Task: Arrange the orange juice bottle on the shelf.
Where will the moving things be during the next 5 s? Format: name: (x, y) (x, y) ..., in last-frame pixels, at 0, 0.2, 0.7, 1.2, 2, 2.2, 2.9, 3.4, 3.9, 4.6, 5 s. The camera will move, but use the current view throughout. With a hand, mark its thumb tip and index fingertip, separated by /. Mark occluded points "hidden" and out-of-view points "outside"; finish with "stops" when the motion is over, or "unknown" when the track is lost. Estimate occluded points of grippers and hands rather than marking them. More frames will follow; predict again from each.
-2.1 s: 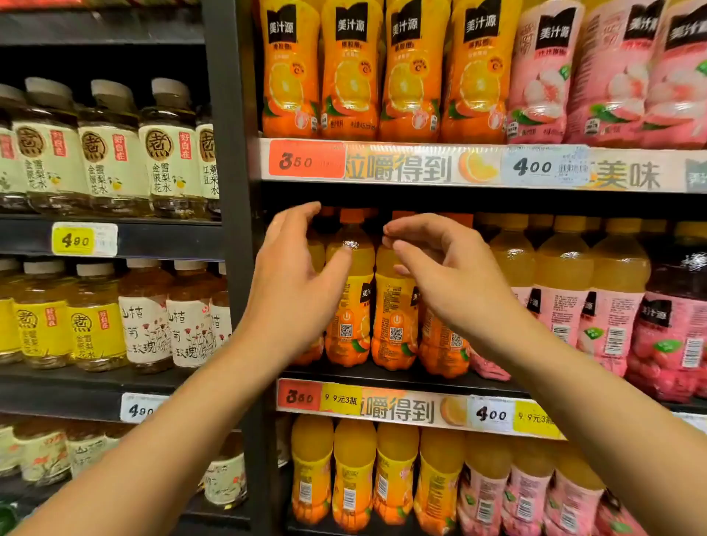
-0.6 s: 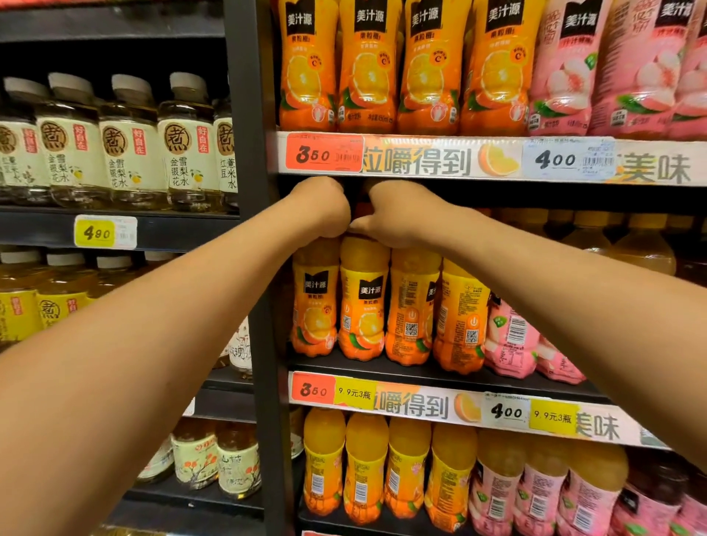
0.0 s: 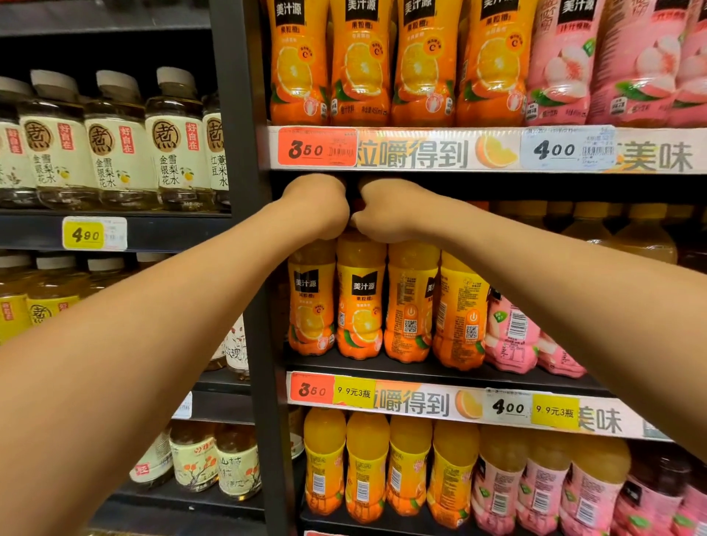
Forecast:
left hand: (327, 210)/(332, 209) (326, 211)/(328, 212) (332, 211)/(333, 216) (355, 193)/(347, 214) (436, 215)/(415, 212) (440, 221)/(417, 211) (444, 229)/(414, 215) (436, 227)/(420, 215) (432, 225)/(415, 216) (445, 222)/(433, 224) (491, 189)/(469, 219)
right hand: (354, 214)/(367, 217) (350, 213)/(368, 218) (353, 213)/(368, 222) (418, 208)/(426, 208) (465, 221)/(503, 227) (462, 224)/(474, 224) (457, 234)/(469, 215) (444, 237)/(457, 205) (443, 236)/(458, 204) (464, 207)/(484, 216) (566, 207)/(580, 212)

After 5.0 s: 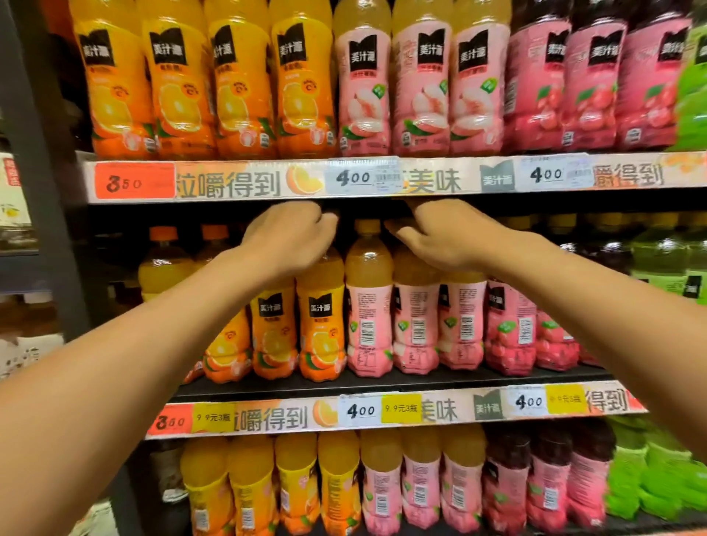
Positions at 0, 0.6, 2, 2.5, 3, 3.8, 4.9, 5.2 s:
left hand: (328, 211)/(309, 239) (387, 245)/(370, 234) (406, 251)/(361, 243) (401, 254)/(369, 226) (419, 212)/(403, 184) (430, 235)/(402, 240) (455, 224)/(432, 215) (517, 223)/(483, 228)
right hand: (393, 224)/(412, 227) (396, 248)/(411, 228) (407, 250)/(403, 215) (408, 253)/(429, 229) (439, 228)/(435, 209) (453, 246)/(464, 239) (471, 229)/(454, 201) (539, 223)/(517, 197)

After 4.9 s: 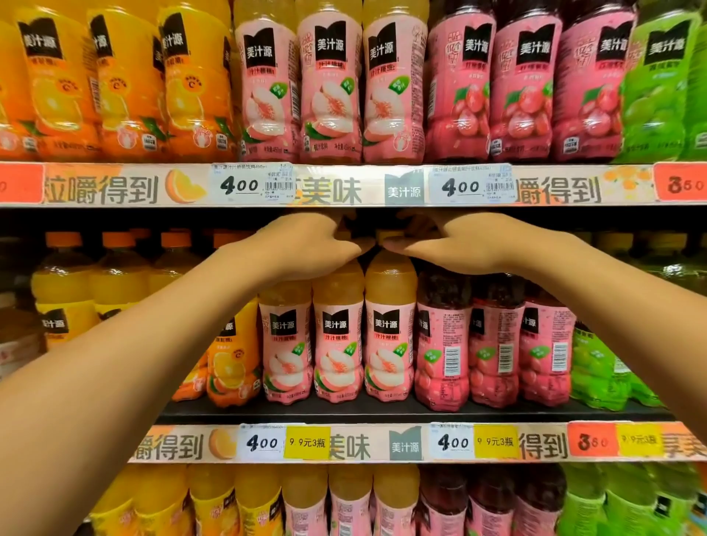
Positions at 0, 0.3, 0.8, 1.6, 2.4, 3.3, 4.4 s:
left hand: (374, 239)/(360, 227) (442, 240)/(410, 245) (477, 259)/(460, 238) (472, 277)/(453, 250) (489, 280)/(424, 258) (477, 268)/(426, 261) (364, 262)/(352, 233)
right hand: (386, 246)/(383, 214) (463, 242)/(452, 212) (481, 266)/(479, 232) (486, 264)/(492, 240) (491, 270)/(503, 253) (489, 274)/(485, 247) (375, 263)/(380, 231)

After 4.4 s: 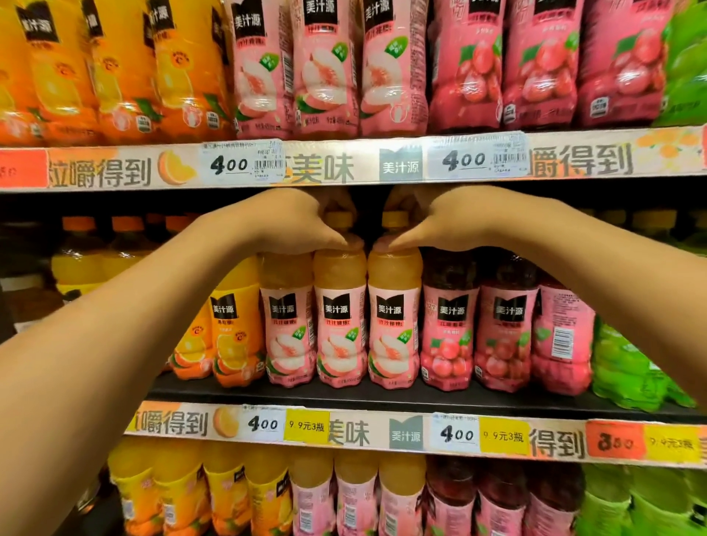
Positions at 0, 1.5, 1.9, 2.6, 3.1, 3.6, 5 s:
peach juice bottle with pale pink label: (340, 305) (368, 296) stops
peach juice bottle with pale pink label: (394, 305) (427, 302) stops
green grape juice bottle: (635, 323) (635, 323) (635, 323) (640, 315) (651, 315) (641, 315) (658, 314)
green grape juice bottle: (705, 317) (705, 317) (705, 317) (705, 317) (705, 317) (705, 317) outside
left hand: (364, 246)/(355, 215) (551, 247)/(518, 215) (570, 234)/(555, 219) (612, 258)/(569, 252) (617, 259)/(564, 250) (620, 253)/(571, 247) outside/(610, 235)
right hand: (376, 246)/(384, 213) (562, 254)/(555, 240) (570, 251)/(563, 230) (660, 241)/(628, 234) (647, 238)/(691, 238) (638, 243)/(618, 216) outside

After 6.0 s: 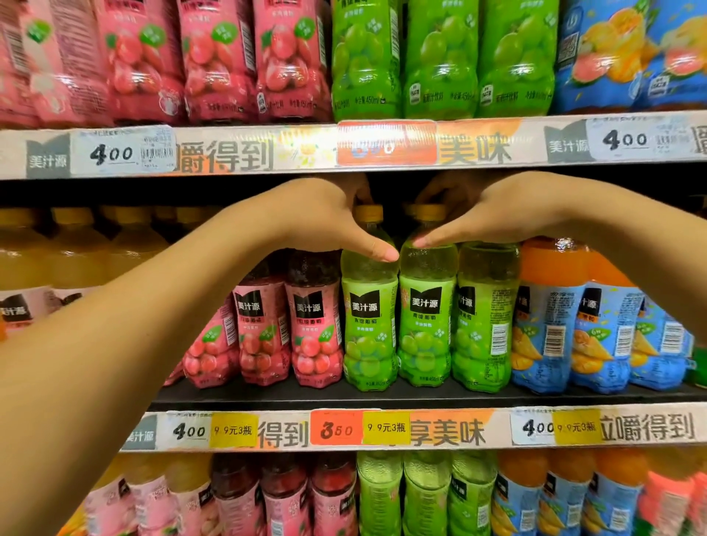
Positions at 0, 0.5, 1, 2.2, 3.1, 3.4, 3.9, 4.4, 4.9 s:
left hand: (402, 254)/(342, 231) (404, 254)/(361, 221) (403, 250)/(346, 240) (532, 269)/(521, 217) (526, 256)/(446, 240) (528, 259)/(476, 252) (520, 255)/(447, 253) (520, 260)/(448, 225) (500, 243)/(468, 207)
right hand: (412, 237)/(461, 242) (414, 236)/(455, 229) (406, 234)/(420, 218) (545, 239)/(550, 208) (554, 247)/(537, 212) (557, 246)/(524, 203) (546, 249)/(534, 210) (545, 249)/(524, 201) (565, 235)/(533, 190)

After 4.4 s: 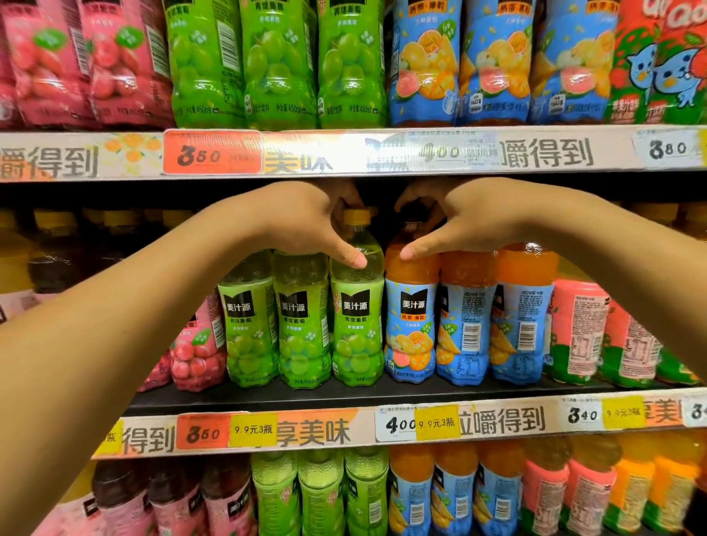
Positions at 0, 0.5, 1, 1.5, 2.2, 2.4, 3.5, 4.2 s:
green grape juice bottle: (247, 306) (247, 306) (247, 306) (243, 305) (240, 307) (238, 307) (276, 308) (276, 308)
green grape juice bottle: (302, 307) (302, 307) (302, 307) (302, 304) (301, 304) (299, 305) (324, 308) (324, 308)
left hand: (373, 265)/(330, 230) (346, 248)/(336, 213) (273, 229)/(268, 224) (262, 230)/(264, 234) (256, 228)/(246, 227) (262, 228)/(255, 228) (475, 227)/(470, 210) (502, 229)/(486, 214)
right hand: (398, 254)/(397, 208) (406, 241)/(399, 197) (349, 245)/(369, 204) (269, 239)/(280, 214) (275, 240)/(285, 214) (272, 239)/(287, 215) (499, 225)/(509, 205) (519, 224)/(505, 201)

